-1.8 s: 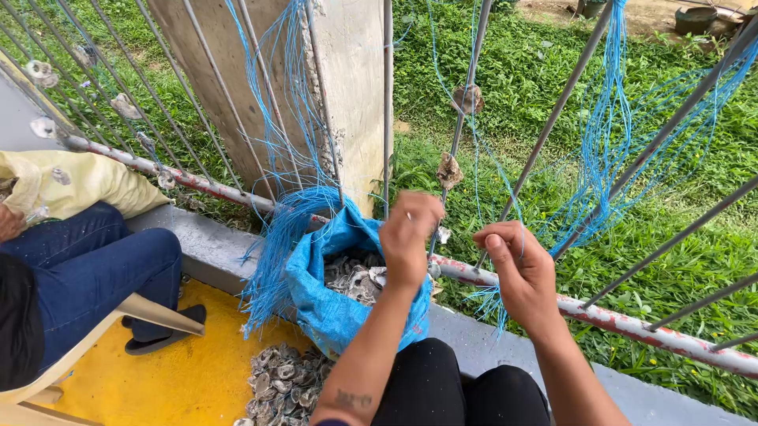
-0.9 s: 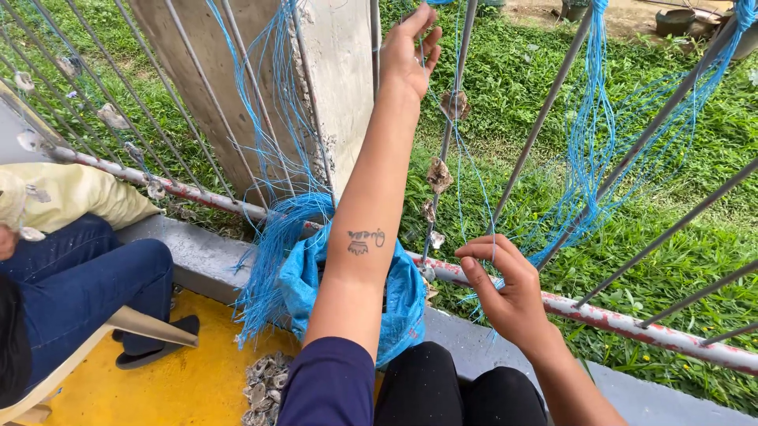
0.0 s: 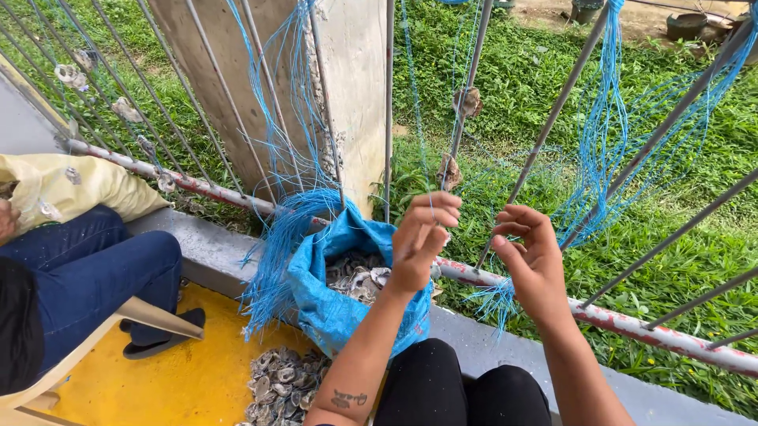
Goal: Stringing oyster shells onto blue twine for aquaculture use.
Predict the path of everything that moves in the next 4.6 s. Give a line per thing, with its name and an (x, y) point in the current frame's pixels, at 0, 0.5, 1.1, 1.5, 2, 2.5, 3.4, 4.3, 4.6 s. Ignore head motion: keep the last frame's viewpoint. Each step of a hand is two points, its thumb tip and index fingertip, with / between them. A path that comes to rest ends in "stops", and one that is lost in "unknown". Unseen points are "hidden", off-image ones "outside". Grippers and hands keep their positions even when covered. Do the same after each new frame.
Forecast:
strand of blue twine: (426, 178) (480, 208) (499, 218) (480, 227) (474, 227) (476, 222) (484, 213) (487, 206) (488, 206)
left hand: (442, 230)/(451, 224) (483, 356)/(489, 344) (459, 409)/(509, 403) (452, 241)/(467, 225) (471, 263)/(472, 261) (478, 268)/(473, 264) (461, 264)/(452, 261) (482, 121)/(473, 134) (463, 124)/(458, 139)
right hand: (497, 241)/(508, 210) (523, 221)/(478, 213) (509, 273)/(494, 278) (477, 321)/(467, 324) (463, 334)/(463, 311) (489, 255)/(483, 248) (485, 245)/(483, 243) (495, 244)/(495, 247) (493, 247)/(492, 250)

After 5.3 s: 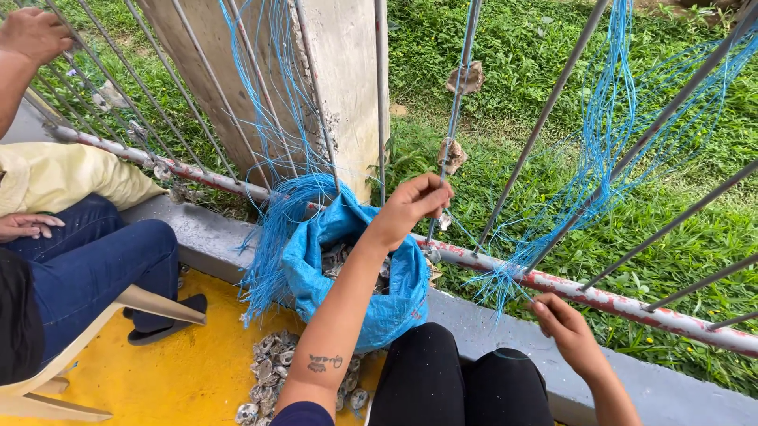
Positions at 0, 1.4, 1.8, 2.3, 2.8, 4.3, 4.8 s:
strand of blue twine: (464, 231) (495, 248) (506, 273) (507, 238) (493, 271) (526, 245) (525, 249)
left hand: (445, 193)/(450, 198) (541, 324)/(565, 281) (506, 277)/(504, 276) (433, 230)/(434, 238) (494, 280)/(490, 279) (336, 244)/(333, 242) (332, 252)/(330, 247)
right hand: (538, 307)/(528, 310) (528, 299)/(528, 273) (523, 287)/(523, 280) (629, 263)/(631, 264) (528, 284)/(505, 274) (618, 306)/(606, 303) (600, 307)/(592, 304)

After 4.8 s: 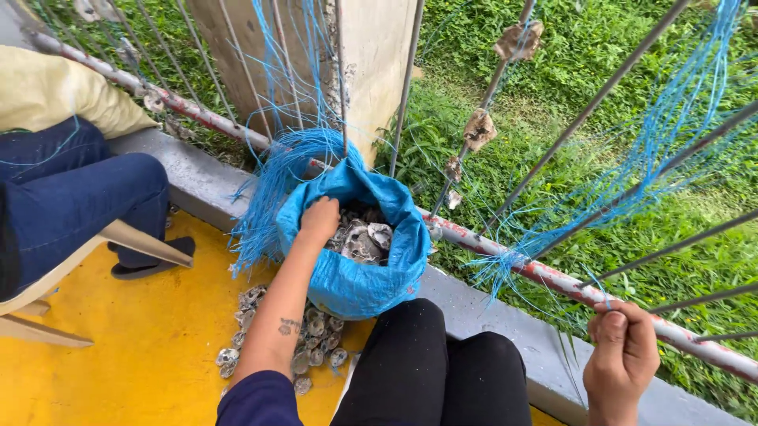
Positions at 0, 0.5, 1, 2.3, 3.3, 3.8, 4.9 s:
strand of blue twine: (545, 243) (531, 238) (526, 228) (518, 256) (522, 247) (517, 251) (517, 223)
oyster shell: hidden (335, 213) (420, 203) (483, 245) (485, 241) (489, 245) (526, 263)
left hand: (335, 214)/(333, 209) (323, 215)/(327, 206) (408, 211)/(409, 197) (470, 252)/(486, 229) (473, 243)/(487, 226) (477, 242)/(490, 230) (510, 261)/(511, 245)
right hand: (614, 315)/(605, 310) (596, 300)/(585, 297) (571, 281)/(566, 271) (537, 271)/(542, 265) (539, 258)/(545, 256) (528, 260)/(535, 255) (549, 266)/(536, 227)

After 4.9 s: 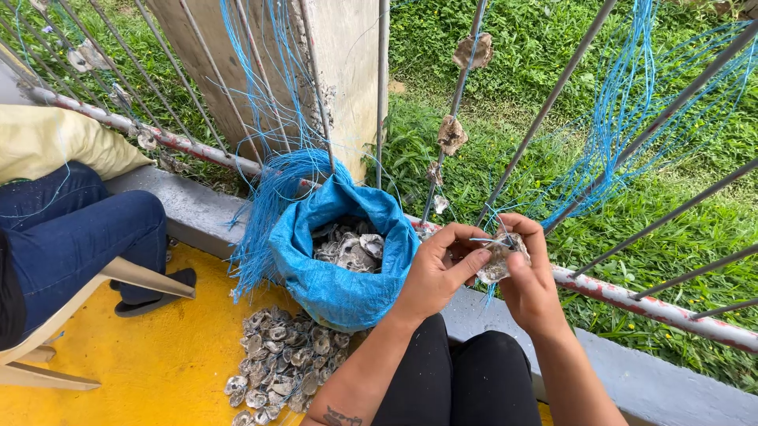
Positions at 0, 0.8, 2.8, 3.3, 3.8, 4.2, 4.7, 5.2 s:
strand of blue twine: (488, 219) (474, 253) hidden hidden (507, 130) (482, 110) (531, 54) outside
oyster shell: (501, 256) (491, 254) (466, 66) (474, 58) (467, 55) (466, 52) stops
left hand: (485, 255)/(486, 240) (495, 259)/(491, 239) (474, 77)/(473, 66) (476, 58)/(476, 49) (468, 56)/(468, 51) (469, 53)/(467, 48) (473, 49)/(472, 41) (470, 48)/(471, 41)
right hand: (520, 255)/(506, 221) (488, 259)/(483, 245) unknown

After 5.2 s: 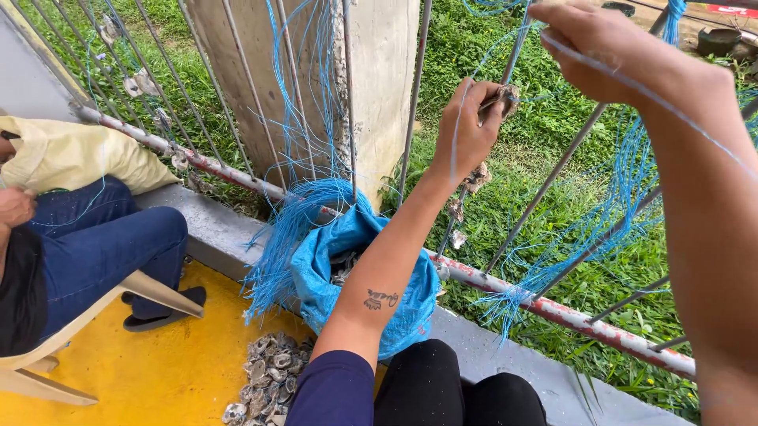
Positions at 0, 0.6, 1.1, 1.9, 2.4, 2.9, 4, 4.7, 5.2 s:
strand of blue twine: (547, 39) (453, 61) (470, 135) (550, 78) (563, 27) (563, 21) (552, 49) (555, 56) (543, 46)
oyster shell: (499, 101) (498, 97) (498, 93) (488, 86) (494, 77) (495, 76) (488, 73) (485, 87) (489, 87)
left hand: (502, 102)/(503, 95) (502, 96)/(503, 90) (497, 93)/(496, 84) (491, 86)/(490, 75) (490, 74)/(493, 59) (491, 75)/(494, 60) (486, 74)/(489, 62) (480, 85)/(484, 73) (482, 86)/(487, 72)
right hand: (548, 34)/(542, 21) (496, 36)/(483, 17) (532, 46)/(520, 45) (526, 77)/(509, 70) (521, 68)/(506, 64) (531, 63)/(509, 68) (513, 52)/(515, 47) (533, 40)/(531, 38) (526, 47)/(509, 47)

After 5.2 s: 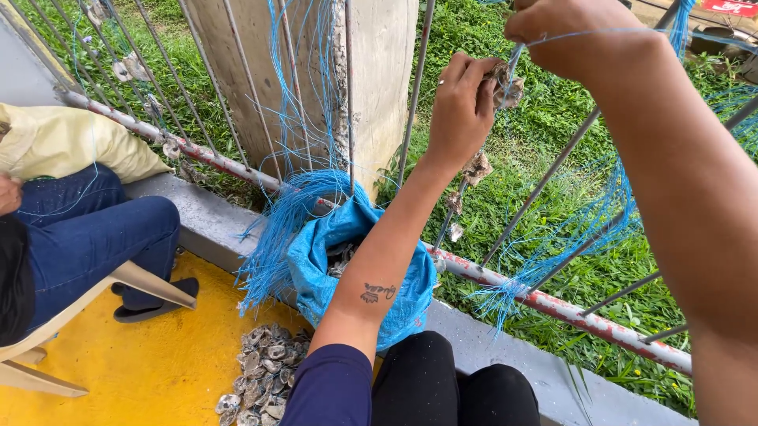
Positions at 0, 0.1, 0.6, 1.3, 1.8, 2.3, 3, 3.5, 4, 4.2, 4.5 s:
strand of blue twine: (557, 37) (548, 36) (557, 26) (557, 42) (526, 24) (545, 71) (555, 158) (611, 184) (609, 184) (564, 204) (528, 209)
oyster shell: (499, 79) (498, 77) (502, 73) (501, 73) (499, 75) (498, 84) (498, 87) (495, 81) (503, 81) (519, 78) (516, 82)
left hand: (492, 79)/(497, 64) (494, 77)/(498, 64) (497, 75)/(502, 61) (498, 73)/(502, 57) (496, 75)/(499, 59) (497, 85)/(500, 72) (504, 87)/(506, 74) (496, 79)/(499, 69) (505, 79)/(507, 69) (519, 79)/(521, 70) (518, 83)/(519, 77)
right hand: (538, 37)/(520, 38) (542, 46)/(519, 46) (552, 61)/(532, 57) (529, 56)/(537, 49) (535, 53)/(524, 46) (541, 82)/(545, 89) (549, 201)/(540, 192) (618, 235)/(599, 230) outside (684, 290)/(678, 303) (594, 304)/(590, 312)

